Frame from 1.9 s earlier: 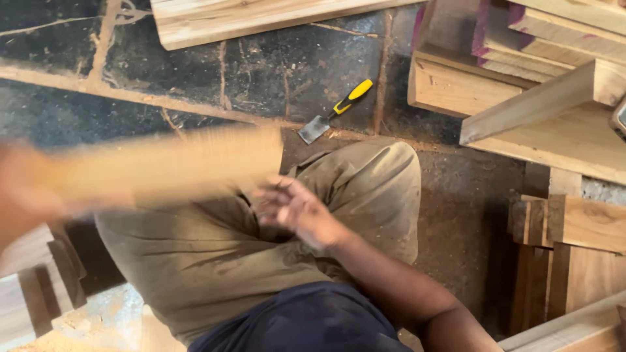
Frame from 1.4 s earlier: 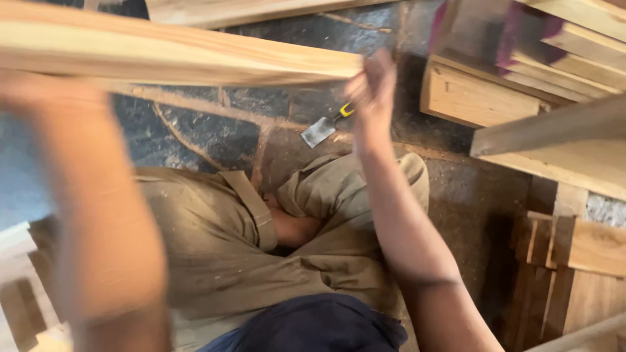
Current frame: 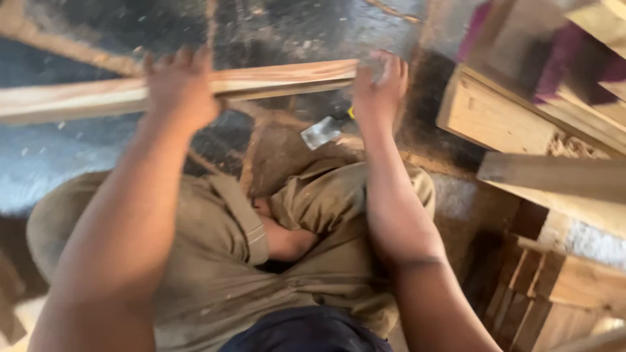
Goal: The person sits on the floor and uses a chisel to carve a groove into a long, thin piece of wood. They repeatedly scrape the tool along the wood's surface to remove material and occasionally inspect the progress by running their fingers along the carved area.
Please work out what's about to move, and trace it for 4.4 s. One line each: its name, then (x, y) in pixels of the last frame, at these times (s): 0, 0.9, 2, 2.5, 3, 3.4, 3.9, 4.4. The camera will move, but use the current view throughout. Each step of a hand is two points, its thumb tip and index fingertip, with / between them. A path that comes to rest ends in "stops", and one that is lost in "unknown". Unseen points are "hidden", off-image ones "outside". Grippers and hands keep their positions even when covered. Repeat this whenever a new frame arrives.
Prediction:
long thin wooden plank: (161, 94) (146, 104) (161, 106) (177, 105) (166, 116) (166, 101) (175, 98) (175, 99)
chisel with yellow and black handle: (340, 120) (340, 120) (340, 120) (340, 120) (345, 133) (358, 89) (340, 74) (340, 78)
left hand: (225, 107)/(208, 51) (42, 152)/outside (82, 135)/(62, 131) (93, 146)/(81, 126) (208, 121)/(171, 67) (212, 111)/(202, 86) (217, 109)/(195, 88) (214, 107)/(193, 92)
right hand: (369, 69)/(374, 55) (295, 107)/(314, 53) (177, 114)/(188, 52) (356, 85)/(373, 55) (347, 135)/(343, 127) (334, 106)/(343, 104) (328, 92)/(334, 89) (325, 99)/(336, 99)

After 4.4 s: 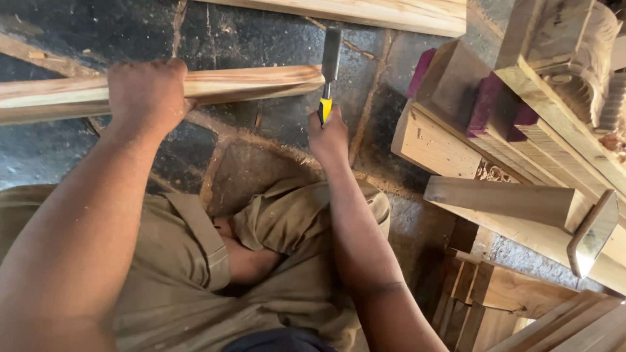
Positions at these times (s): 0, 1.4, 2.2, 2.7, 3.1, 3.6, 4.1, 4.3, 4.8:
chisel with yellow and black handle: (328, 90) (388, 126) (373, 87) (387, 91) (364, 84) (375, 86) (387, 98) (322, 87) (334, 82)
right hand: (312, 109)/(321, 109) (353, 101)/(353, 100) (344, 96)/(348, 92) (354, 96)/(355, 96) (334, 97)/(339, 98) (342, 96)/(340, 97) (345, 97)/(343, 98) (310, 102)/(313, 107) (318, 97)/(321, 101)

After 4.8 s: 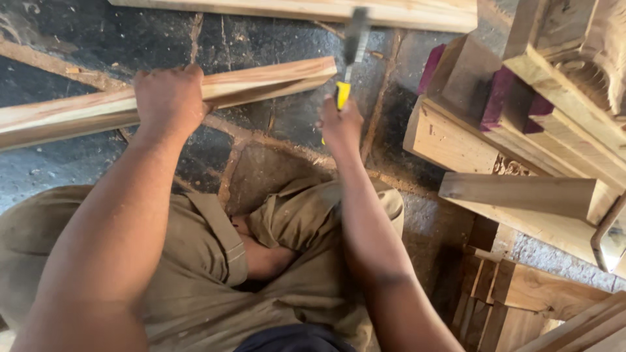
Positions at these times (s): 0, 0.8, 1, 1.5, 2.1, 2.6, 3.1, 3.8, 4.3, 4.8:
chisel with yellow and black handle: (346, 80) (342, 87) (383, 93) (376, 96) (337, 81) (365, 77) (380, 93) (346, 85) (370, 82) (384, 89)
right hand: (330, 95)/(334, 100) (328, 103)/(330, 109) (348, 97)/(348, 98) (342, 96)/(345, 95) (321, 97)/(325, 99) (336, 90)/(332, 97) (341, 94)/(341, 92) (327, 101)/(329, 106) (337, 93)/(337, 91) (341, 92)/(337, 97)

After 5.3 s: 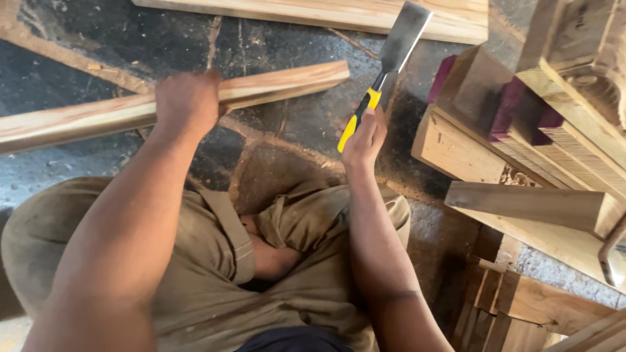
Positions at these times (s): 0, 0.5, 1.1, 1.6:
chisel with yellow and black handle: (380, 81) (368, 91) (390, 130) (401, 124)
left hand: (224, 102)/(211, 93) (233, 120)/(213, 96) (223, 115)/(222, 101) (234, 114)/(225, 102)
right hand: (370, 110)/(358, 106) (337, 106)/(345, 103) (345, 124)/(341, 126) (352, 120)/(352, 119)

